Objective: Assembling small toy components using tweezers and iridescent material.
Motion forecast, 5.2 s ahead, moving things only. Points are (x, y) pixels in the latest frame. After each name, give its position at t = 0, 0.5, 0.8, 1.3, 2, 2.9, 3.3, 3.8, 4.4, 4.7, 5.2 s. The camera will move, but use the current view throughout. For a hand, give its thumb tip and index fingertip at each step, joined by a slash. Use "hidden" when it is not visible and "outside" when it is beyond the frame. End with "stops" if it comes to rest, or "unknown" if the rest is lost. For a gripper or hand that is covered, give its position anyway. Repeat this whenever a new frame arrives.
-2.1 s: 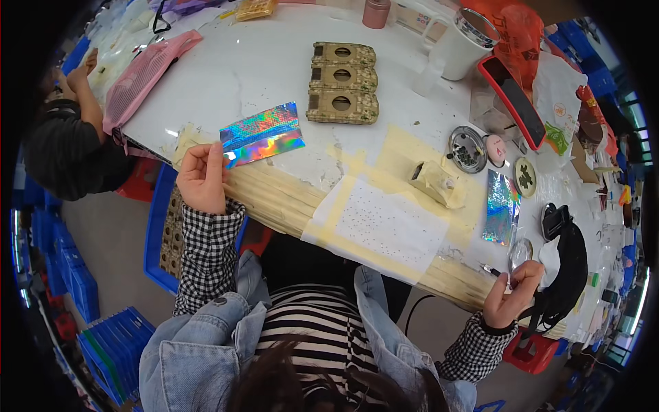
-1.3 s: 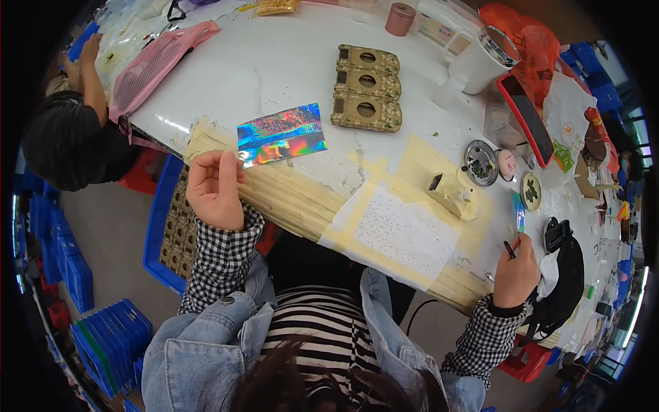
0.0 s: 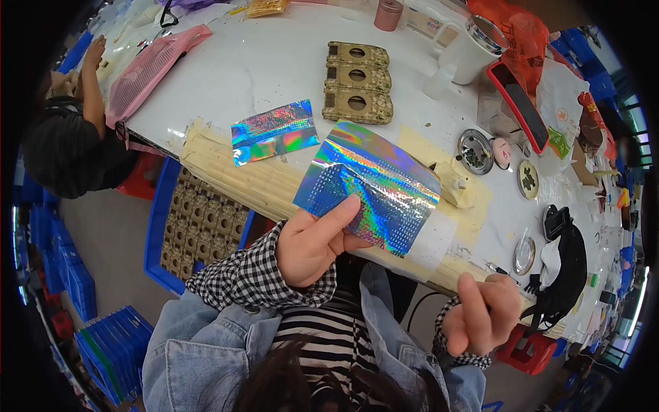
large iridescent sticker sheet: (369, 188) (388, 227) (402, 219) (389, 274) (397, 304) (452, 299) (450, 298) (462, 296) (475, 291) (479, 260) (454, 233)
black tweezers: (480, 298) (478, 274) (494, 282) hidden hidden (494, 322) (499, 328) (507, 329) (510, 326) (513, 311) (507, 289)
small scrap of beige tape: hidden hidden hidden (362, 236) (372, 262) hidden hidden hidden hidden hidden hidden
left hand: (349, 196)/(374, 184) (375, 235)/(392, 214) (376, 256)/(396, 221) (350, 245)/(366, 215) (350, 281)/(369, 275) (274, 253)/(278, 248) (290, 220)/(290, 223) (303, 188)/(300, 189) (298, 186)/(295, 186) (297, 190)/(294, 189) (315, 268)/(336, 256)
right hand: (448, 341)/(460, 280) (444, 251)/(446, 222) (453, 247)/(464, 237) (431, 274)/(437, 264) (430, 285)/(439, 269) (455, 296)/(465, 293) (465, 305)/(476, 299) (478, 305)/(488, 302) (484, 303)/(497, 300) (486, 291)/(504, 273) (477, 264)/(481, 257)

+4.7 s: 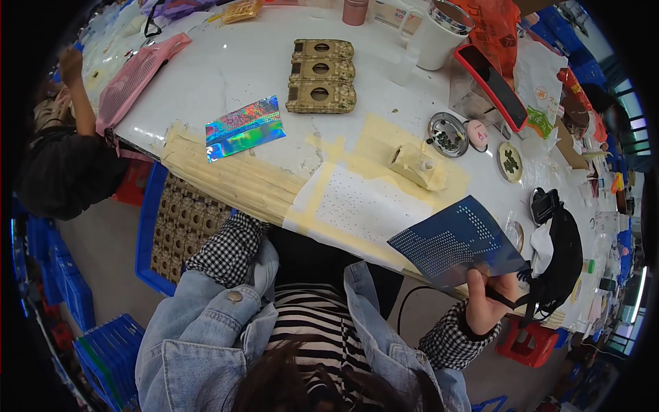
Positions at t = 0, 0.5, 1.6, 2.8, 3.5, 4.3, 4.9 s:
large iridescent sticker sheet: (457, 244) (426, 217) (382, 227) (392, 248) (386, 248) (382, 250) (378, 251)
black tweezers: (499, 298) (489, 273) (484, 308) (421, 310) (416, 310) (417, 313) (407, 317)
left hand: (280, 189)/(277, 188) (282, 256)/(303, 244) (368, 224)/(386, 210) (386, 255)/(395, 235) (383, 252)/(393, 227) (382, 254)/(389, 224) (381, 247)/(384, 217)
right hand: (468, 278)/(486, 257) (453, 248)/(458, 240) (538, 353)/(491, 290) (401, 280)/(410, 266) (399, 274)/(406, 264) (400, 274)/(405, 264) (390, 277)/(398, 263)

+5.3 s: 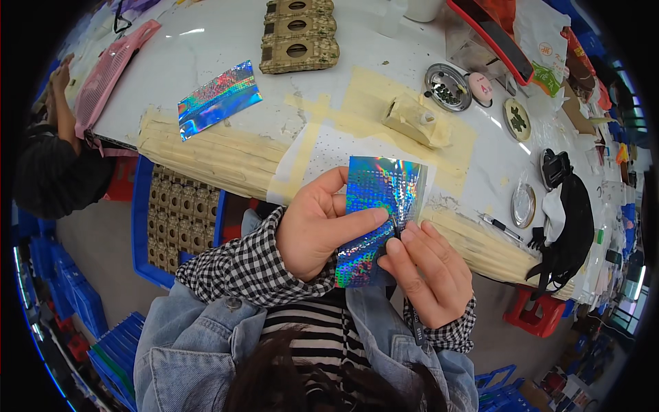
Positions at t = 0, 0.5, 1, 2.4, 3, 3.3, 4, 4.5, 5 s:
large iridescent sticker sheet: (377, 218) (374, 219) (372, 211) (355, 192) (353, 201) (352, 202) stops
black tweezers: (412, 304) (410, 305) (436, 296) (433, 288) (405, 276) (404, 277) (405, 278) (398, 282) (389, 290)
left hand: (379, 214)/(381, 177) (378, 213)/(379, 178) (356, 200)/(359, 163) (345, 190)/(354, 157) (354, 198)/(354, 157) unknown
right hand: (387, 260)/(395, 240) (387, 262)/(392, 243) (406, 266)/(422, 246) (391, 263)/(414, 237) (372, 239)/(382, 220) (370, 239)/(381, 217) (371, 238)/(383, 217) (366, 241)/(378, 220) (363, 245)/(369, 225)

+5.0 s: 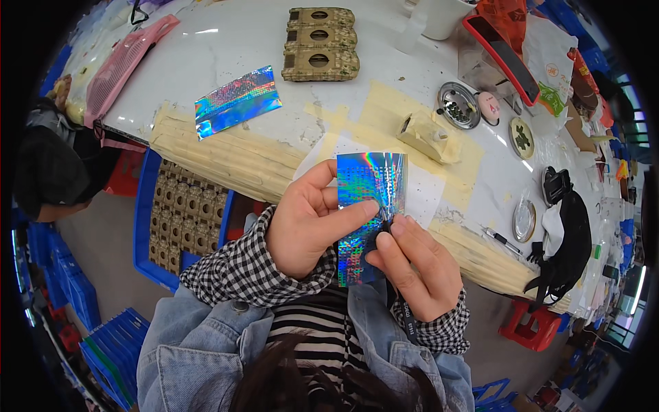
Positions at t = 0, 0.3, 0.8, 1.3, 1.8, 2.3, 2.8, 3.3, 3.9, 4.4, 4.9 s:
large iridescent sticker sheet: (369, 215) (368, 215) (368, 215) (348, 179) (334, 166) (360, 190) (371, 210) (366, 211) stops
black tweezers: (401, 296) (401, 296) (401, 296) (434, 277) (421, 263) (455, 282) (412, 285) (411, 285) (412, 284) (409, 281) (406, 282)
left hand: (370, 206)/(371, 170) (370, 205)/(370, 169) (369, 204)/(367, 167) (328, 170)/(325, 133) (305, 155)/(302, 119) (342, 182)/(344, 145) (368, 206)/(364, 161) stops
right hand: (376, 253)/(385, 233) (376, 255)/(384, 236) (376, 254)/(384, 235) (411, 243)/(422, 226) (408, 226)/(415, 215) (423, 252)/(443, 235) (375, 254)/(393, 231) (372, 253)/(390, 228) stops

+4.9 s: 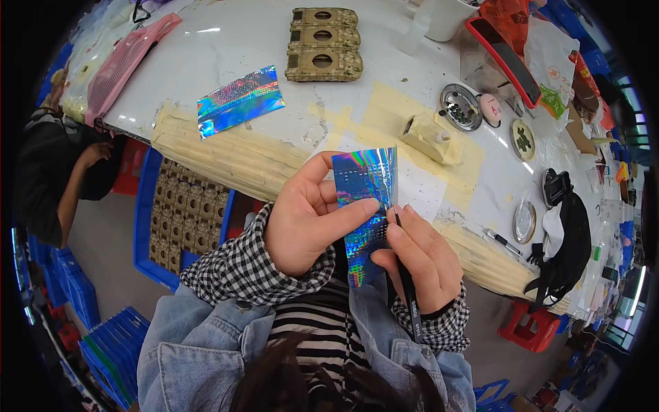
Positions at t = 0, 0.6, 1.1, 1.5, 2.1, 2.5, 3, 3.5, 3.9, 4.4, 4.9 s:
large iridescent sticker sheet: (364, 211) (367, 212) (366, 212) (365, 212) (376, 204) (337, 164) (342, 172) (374, 207) (371, 208) (365, 209) (362, 211)
black tweezers: (408, 282) (404, 284) (398, 288) (399, 287) (419, 290) (430, 266) (450, 260) (417, 281) (408, 279) stops
left hand: (369, 206)/(364, 164) (370, 205)/(368, 166) (369, 202)/(366, 167) (369, 202)/(366, 164) (363, 196)/(359, 160) (313, 157)/(307, 120) (319, 167)/(319, 128) (362, 197)/(369, 162) (365, 201)/(370, 165) stops
right hand: (372, 251)/(392, 224) (371, 252)/(387, 224) (367, 253)/(376, 231) (369, 256)/(377, 230) (381, 258)/(394, 233) (414, 231)/(424, 212) (431, 231)/(436, 219) (386, 252)/(398, 233) (377, 248)/(388, 231) stops

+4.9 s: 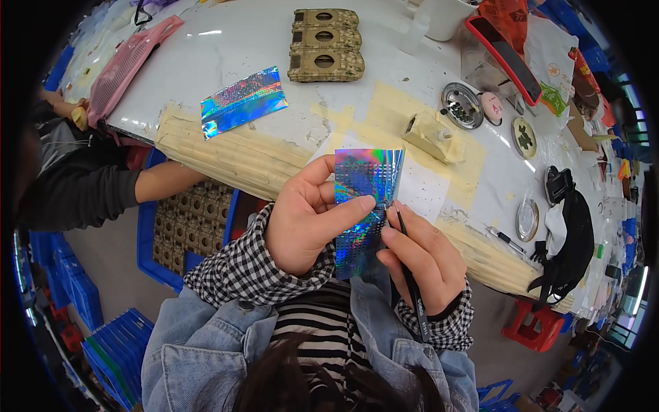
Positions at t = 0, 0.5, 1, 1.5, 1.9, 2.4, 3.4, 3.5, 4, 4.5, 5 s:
black tweezers: (412, 278) (413, 279) (410, 279) (413, 282) (411, 282) (403, 289) (404, 292) (404, 292) (414, 291) (410, 290) (408, 290)
right hand: (379, 251)/(388, 228) (380, 248)/(389, 226) (376, 252)/(387, 228) (380, 250)/(389, 231) (378, 251)/(388, 230) (375, 250)/(384, 226) (371, 258)/(380, 232) (371, 260)/(380, 231) (377, 262)/(387, 232) (372, 265)/(385, 231) (371, 266)/(381, 231)

